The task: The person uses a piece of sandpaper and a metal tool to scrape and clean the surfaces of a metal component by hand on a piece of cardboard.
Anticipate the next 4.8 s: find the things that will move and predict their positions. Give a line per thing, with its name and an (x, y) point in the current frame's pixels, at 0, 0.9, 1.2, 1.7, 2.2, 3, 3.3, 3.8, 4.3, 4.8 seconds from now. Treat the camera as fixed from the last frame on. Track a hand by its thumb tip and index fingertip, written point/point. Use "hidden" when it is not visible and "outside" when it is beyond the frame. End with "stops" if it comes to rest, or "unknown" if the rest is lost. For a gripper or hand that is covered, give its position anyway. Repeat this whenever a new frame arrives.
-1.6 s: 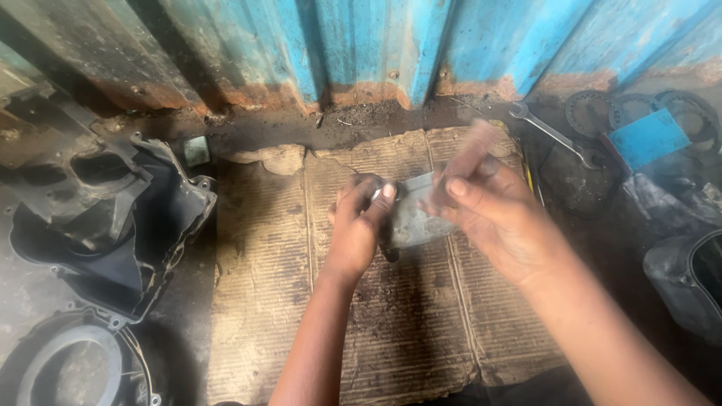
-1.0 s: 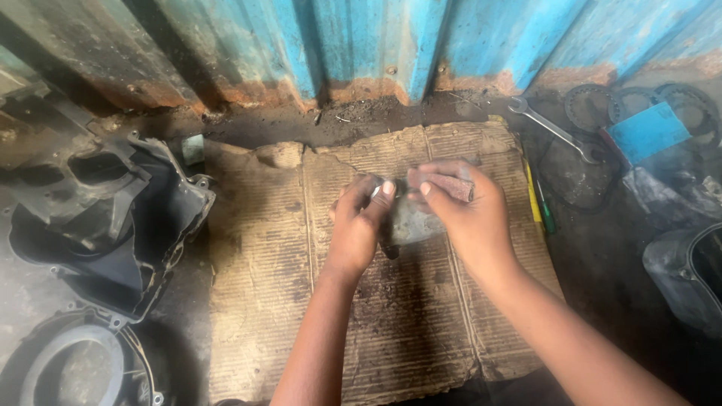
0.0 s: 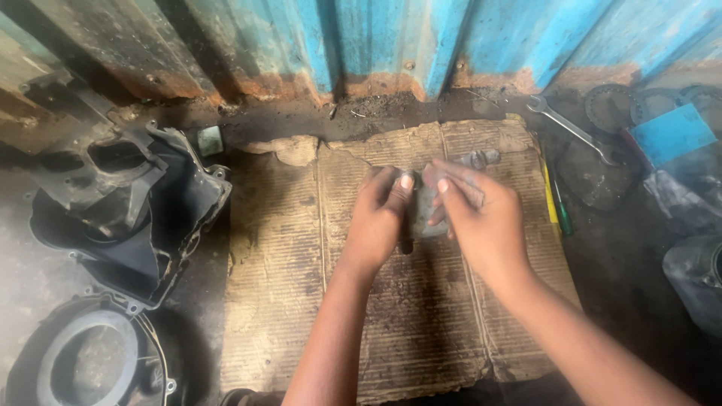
grey metal engine cover: (438, 197) (445, 195) (444, 187) (450, 172) (451, 176) (452, 172) (447, 178) (454, 173) stops
reddish-brown sandpaper piece: (446, 180) (435, 197) (462, 172) (439, 181) (438, 181) (446, 164) (448, 164) (447, 191) (465, 178) (460, 183)
left hand: (408, 176)/(409, 185) (411, 180)/(407, 188) (420, 182)/(419, 180) (417, 182)/(416, 173) (425, 183)/(423, 175) (431, 183)/(421, 172) (423, 183)/(417, 172) (426, 183)/(421, 170) (423, 182)/(421, 170) (421, 179)/(415, 165)
right hand: (443, 188)/(435, 165) (440, 223)/(423, 190) (466, 195)/(445, 159) (448, 203)/(428, 170) (452, 202)/(431, 171) (459, 191)/(439, 164) (467, 194)/(441, 164) (459, 208)/(439, 179) (486, 205)/(455, 174) (483, 214)/(457, 181)

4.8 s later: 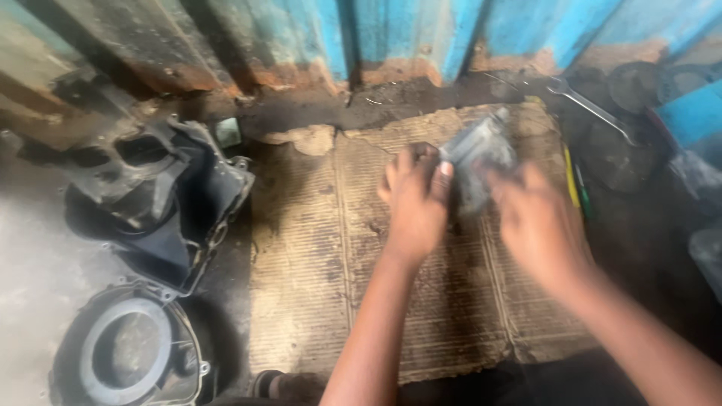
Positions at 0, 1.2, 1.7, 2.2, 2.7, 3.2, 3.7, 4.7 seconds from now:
grey metal engine cover: (478, 161) (477, 167) (480, 166) (477, 163) (479, 172) (486, 169) (440, 218) (397, 173)
reddish-brown sandpaper piece: (485, 171) (490, 163) (488, 166) (481, 168) (577, 105) (553, 123) (496, 139) (463, 197)
left hand: (447, 167)/(439, 153) (452, 167)/(451, 169) (456, 167)/(453, 170) (456, 169)/(453, 174) (446, 172)/(453, 177) (501, 231)/(473, 189) (491, 264)/(491, 225) (456, 208)/(453, 189)
right hand: (508, 202)/(481, 169) (501, 187)/(488, 160) (496, 180)/(485, 162) (486, 182)/(467, 154) (586, 127)/(566, 118) (571, 129)/(547, 117) (508, 144)/(482, 128) (455, 205)/(453, 191)

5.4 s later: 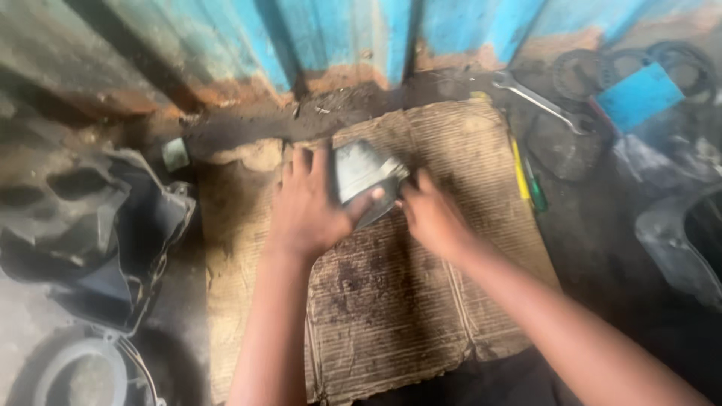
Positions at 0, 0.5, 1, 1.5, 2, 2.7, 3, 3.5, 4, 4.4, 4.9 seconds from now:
reddish-brown sandpaper piece: (404, 189) (403, 200) (402, 198) (407, 199) (455, 158) (408, 203) stops
left hand: (380, 204)/(315, 140) (373, 201)/(319, 157) (380, 209)/(330, 159) (375, 198)/(325, 153) (361, 202)/(318, 162) (376, 207)/(328, 156) (378, 208)/(332, 163) (382, 204)/(334, 160) (386, 208)/(334, 159) (383, 205)/(337, 158) (374, 207)/(328, 154)
right hand: (410, 212)/(402, 200) (410, 215)/(398, 198) (413, 215)/(406, 205) (429, 228)/(409, 204) (459, 188)/(439, 158) (403, 206)/(399, 212) (404, 202)/(400, 204) (408, 206)/(409, 210) (408, 203)/(403, 205) (410, 202)/(405, 212) (399, 206)/(399, 212)

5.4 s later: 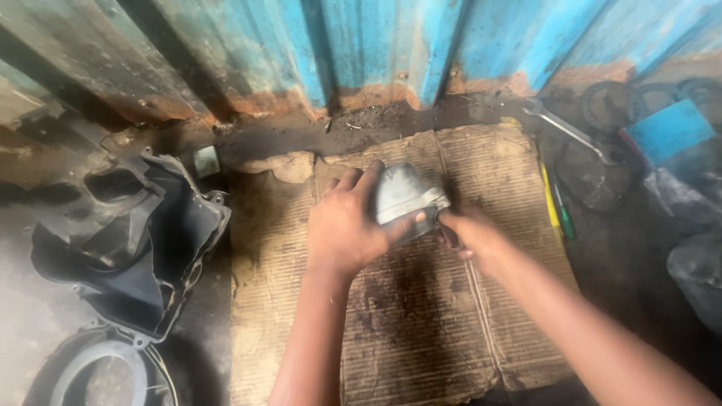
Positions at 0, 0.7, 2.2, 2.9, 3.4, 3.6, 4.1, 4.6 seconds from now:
reddish-brown sandpaper piece: (446, 223) (459, 199) (451, 211) (450, 226) (451, 226) (446, 226) (455, 228) (486, 192)
left hand: (423, 213)/(374, 159) (422, 216)/(369, 165) (448, 199)/(392, 150) (397, 177)/(365, 167) (396, 178)/(372, 181) (402, 182)/(369, 179) (395, 179)/(379, 180) (382, 179)/(369, 181)
right hand: (442, 218)/(436, 222) (461, 198)/(457, 212) (447, 211)/(441, 206) (447, 222)/(444, 225) (448, 227)/(441, 232) (443, 221)/(435, 226) (454, 224)/(457, 216) (490, 195)/(476, 183)

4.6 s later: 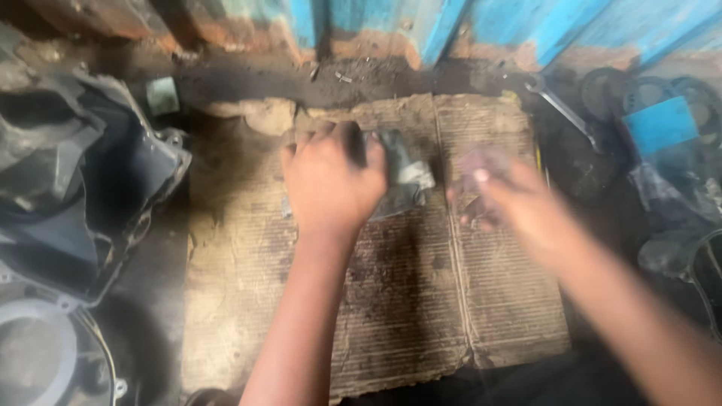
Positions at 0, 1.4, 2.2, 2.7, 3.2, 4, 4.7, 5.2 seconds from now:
reddish-brown sandpaper piece: (478, 171) (448, 194) (444, 192) (445, 184) (438, 198) (438, 201) (439, 198) (478, 326)
left hand: (373, 141)/(355, 141) (393, 138)/(369, 145) (397, 143)/(363, 142) (365, 143)/(353, 134) (365, 147)/(359, 134) stops
right hand: (484, 175)/(468, 160) (435, 200)/(435, 192) (425, 201)/(427, 201) (435, 189)/(434, 195) (422, 206)/(424, 208) (422, 209)/(427, 205) (428, 206)/(429, 202) (543, 222)/(540, 208)

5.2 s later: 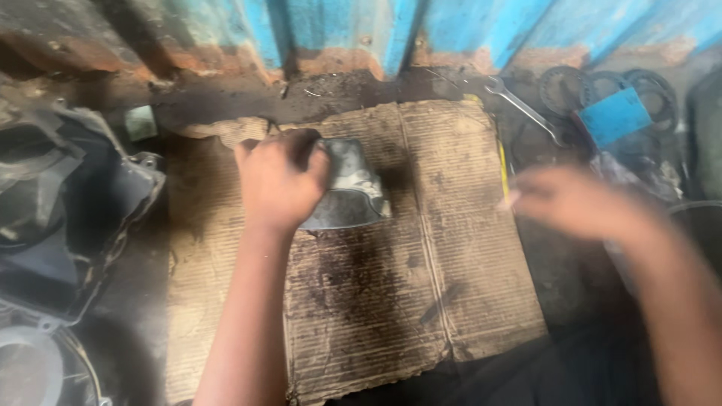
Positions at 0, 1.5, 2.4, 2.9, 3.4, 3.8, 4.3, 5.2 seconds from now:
grey metal engine cover: (335, 186) (338, 185) (335, 185) (340, 185) (341, 185) (344, 182) stops
reddish-brown sandpaper piece: (442, 304) (442, 304) (442, 304) (442, 304) (435, 313) (454, 212) (487, 242) (487, 242)
crumpled grey rag: (626, 178) (463, 217) (522, 234) (550, 231) stops
right hand: (502, 208)/(503, 196) (387, 230)/(390, 204) (521, 214)/(542, 207) (449, 245)/(438, 209) (451, 326)/(432, 309) (461, 223)/(457, 215) (529, 232)/(544, 177) (515, 192)/(520, 180)

